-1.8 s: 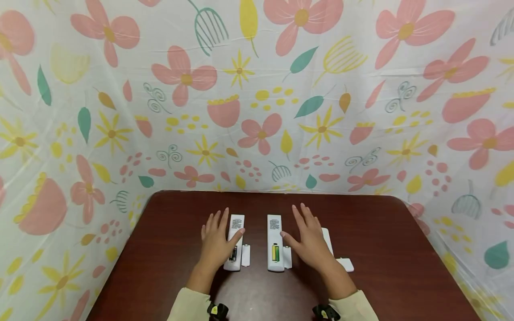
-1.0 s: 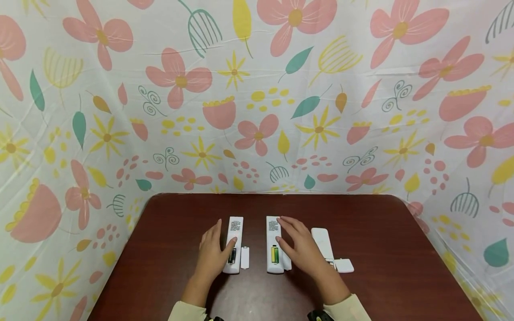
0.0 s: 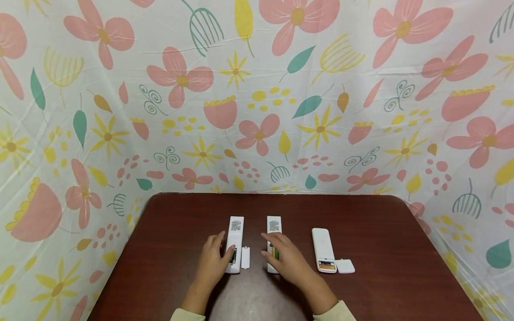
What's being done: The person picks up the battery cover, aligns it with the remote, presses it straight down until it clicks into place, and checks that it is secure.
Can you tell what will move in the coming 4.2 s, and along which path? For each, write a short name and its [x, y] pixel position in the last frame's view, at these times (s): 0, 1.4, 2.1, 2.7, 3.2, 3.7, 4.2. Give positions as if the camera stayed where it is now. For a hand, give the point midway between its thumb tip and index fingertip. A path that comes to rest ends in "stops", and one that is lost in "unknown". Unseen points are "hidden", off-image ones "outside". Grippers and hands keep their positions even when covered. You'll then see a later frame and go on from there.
left hand: [238, 239] [239, 245] [241, 248] [242, 249] stops
right hand: [270, 244] [256, 251] [255, 255] [254, 254] [254, 255] [254, 255] [253, 259]

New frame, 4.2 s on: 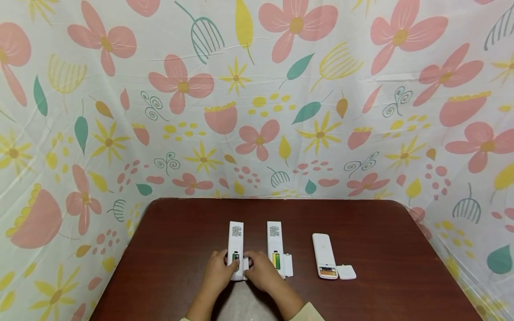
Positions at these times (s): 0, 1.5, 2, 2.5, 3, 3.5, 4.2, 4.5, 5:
white remote with dark batteries: [235, 251] [240, 244] [245, 242] [249, 241] [254, 241] [258, 240] stops
white battery cover: [246, 264] [251, 258] [255, 256] [261, 255] [267, 253] [271, 251] [272, 248] [271, 248] [266, 251]
left hand: [243, 258] [247, 250] [251, 248] [255, 248] [259, 249] [263, 249] [262, 250] [263, 250] [265, 254]
right hand: [254, 265] [258, 258] [262, 253] [268, 250] [274, 247] [279, 246] [281, 242] [280, 242] [275, 246]

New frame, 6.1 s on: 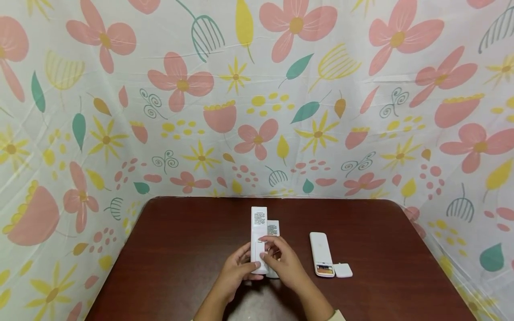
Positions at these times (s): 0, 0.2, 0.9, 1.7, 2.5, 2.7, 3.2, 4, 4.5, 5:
right hand: [269, 247] [268, 247] [270, 247] [272, 237] stops

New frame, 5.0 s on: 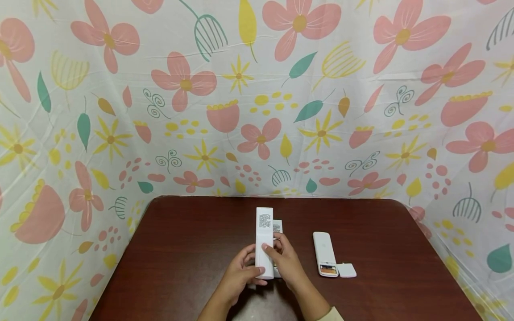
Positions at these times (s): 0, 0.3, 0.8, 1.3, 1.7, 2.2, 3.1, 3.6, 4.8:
white remote with dark batteries: [264, 243] [264, 243] [264, 244] [263, 244] [261, 244] [258, 243] [250, 242] [248, 241] [241, 244]
white battery cover: [264, 256] [264, 256] [263, 256] [262, 257] [261, 256] [258, 256] [251, 253] [248, 253] [240, 254]
left hand: [270, 256] [270, 256] [270, 257] [268, 257] [266, 256] [262, 253] [254, 250] [251, 251] [243, 251]
right hand: [273, 240] [273, 240] [272, 240] [272, 240] [272, 239] [272, 242] [265, 244] [261, 244] [254, 251]

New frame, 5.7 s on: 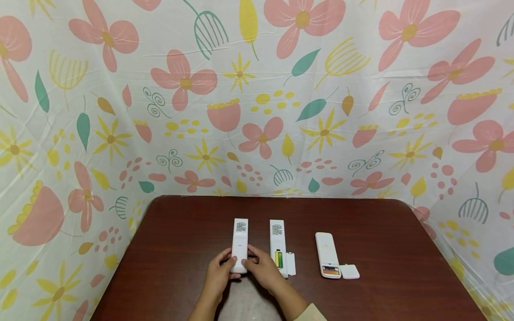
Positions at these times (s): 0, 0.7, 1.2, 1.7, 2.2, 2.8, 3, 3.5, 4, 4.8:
left hand: [242, 253] [240, 254] [239, 255] [238, 255] [239, 255] [239, 255] [238, 256] [241, 257] [244, 252] [253, 252]
right hand: [252, 254] [252, 255] [251, 255] [251, 258] [251, 257] [252, 254] [252, 255] [252, 255] [258, 252] [272, 248]

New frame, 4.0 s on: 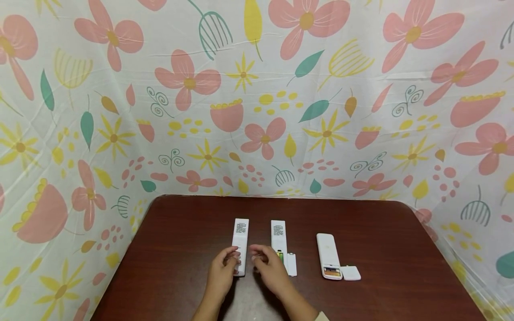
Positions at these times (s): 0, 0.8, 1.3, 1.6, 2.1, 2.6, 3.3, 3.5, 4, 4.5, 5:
left hand: [245, 252] [254, 253] [260, 254] [260, 256] [263, 259] [267, 262] [272, 266] [274, 267] [277, 268] stops
right hand: [260, 253] [273, 248] [280, 250] [285, 251] [293, 252] [299, 255] [300, 256] stops

